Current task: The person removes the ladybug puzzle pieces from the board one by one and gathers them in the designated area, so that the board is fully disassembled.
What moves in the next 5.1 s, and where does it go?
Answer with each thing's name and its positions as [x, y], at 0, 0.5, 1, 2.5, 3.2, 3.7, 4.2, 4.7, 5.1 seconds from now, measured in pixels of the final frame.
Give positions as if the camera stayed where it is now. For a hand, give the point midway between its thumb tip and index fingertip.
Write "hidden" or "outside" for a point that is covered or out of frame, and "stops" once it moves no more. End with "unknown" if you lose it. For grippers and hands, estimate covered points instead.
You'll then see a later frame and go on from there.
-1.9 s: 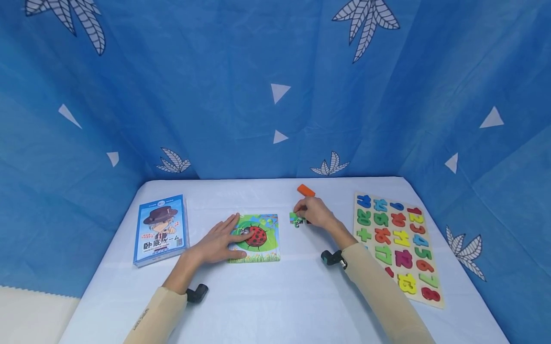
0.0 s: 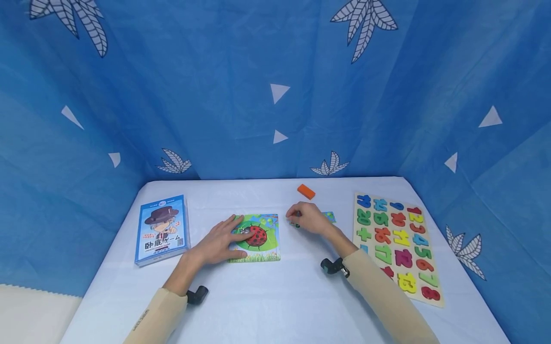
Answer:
red and green edge puzzle piece: [271, 236] [271, 236] [271, 236] [269, 235] [270, 233] [282, 228] [305, 224] [321, 226] [329, 228]
left hand: [248, 247] [259, 253] unknown
right hand: [287, 220] [271, 234] [270, 235] [265, 233] [265, 234] [280, 226] [304, 222] [321, 224] [329, 225]

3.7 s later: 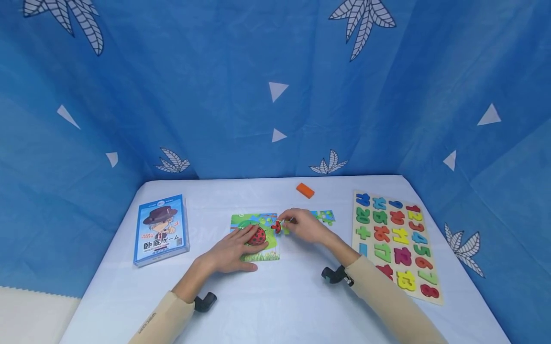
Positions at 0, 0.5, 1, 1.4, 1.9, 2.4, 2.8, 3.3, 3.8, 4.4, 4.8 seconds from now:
red and green edge puzzle piece: [282, 227] [304, 223] [320, 225] [328, 227] [330, 228] stops
right hand: [279, 225] [303, 221] [320, 222] [328, 224] [329, 225] [330, 225] [330, 226] [329, 228] [329, 229] [329, 227] [310, 226]

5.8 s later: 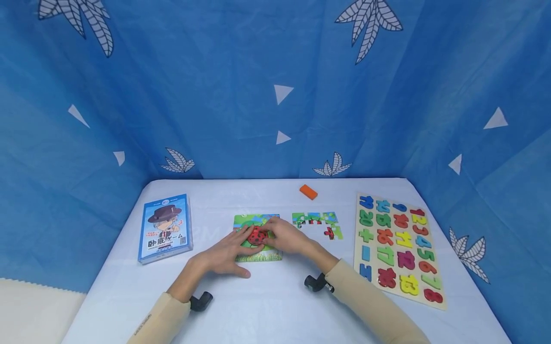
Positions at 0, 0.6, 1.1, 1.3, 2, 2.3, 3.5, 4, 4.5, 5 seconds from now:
red spotted center puzzle piece: [257, 236] [257, 235] [257, 233] [257, 233] [257, 231] [258, 231] [299, 219] [314, 226] [318, 229] [319, 230]
right hand: [259, 238] [255, 235] [256, 233] [256, 233] [256, 232] [255, 231] [299, 214] [312, 220] [316, 224] [317, 225]

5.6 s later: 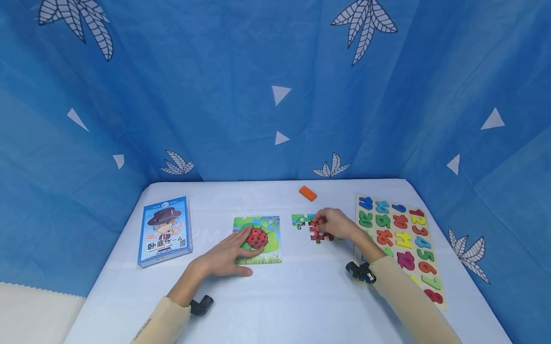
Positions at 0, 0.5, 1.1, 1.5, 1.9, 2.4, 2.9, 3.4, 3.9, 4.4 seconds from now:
right hand: [316, 228] [314, 229] [315, 229] [315, 229] [315, 229] [300, 226] [267, 239] [248, 243] [246, 241] [245, 239]

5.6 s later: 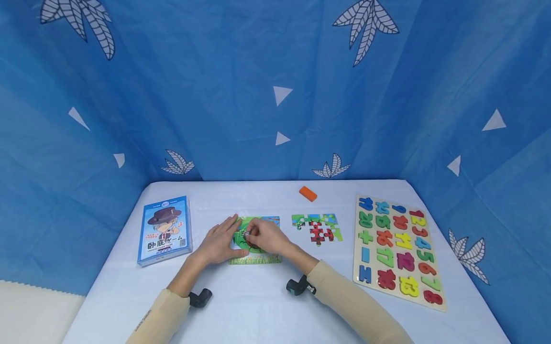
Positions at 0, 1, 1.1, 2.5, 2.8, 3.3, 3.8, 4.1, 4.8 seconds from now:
green ladybug-head puzzle piece: [242, 236] [246, 233] [253, 231] [300, 233] stops
right hand: [245, 238] [254, 236] [262, 232] [302, 232] [302, 232] [301, 234] [301, 234] [302, 233] [287, 237]

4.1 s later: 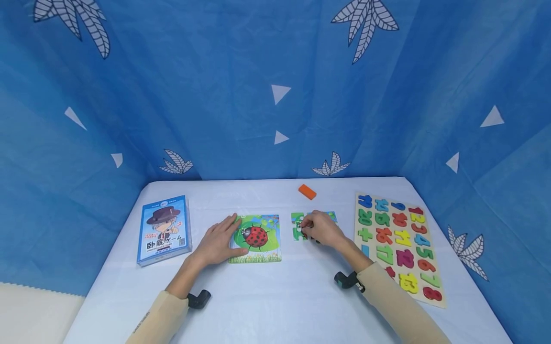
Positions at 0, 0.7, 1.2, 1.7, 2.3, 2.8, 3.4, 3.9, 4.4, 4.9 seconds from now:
grassy bottom-right corner puzzle piece: [273, 254] [273, 254] [273, 254] [273, 254] [272, 253] [274, 252] [281, 244] [303, 241] [330, 244] [337, 247]
left hand: [242, 237] [250, 244] [256, 252] stops
right hand: [301, 232] [287, 236] [271, 247] [269, 250] [268, 248] [268, 245] [280, 239] [302, 235] [330, 237] [336, 240]

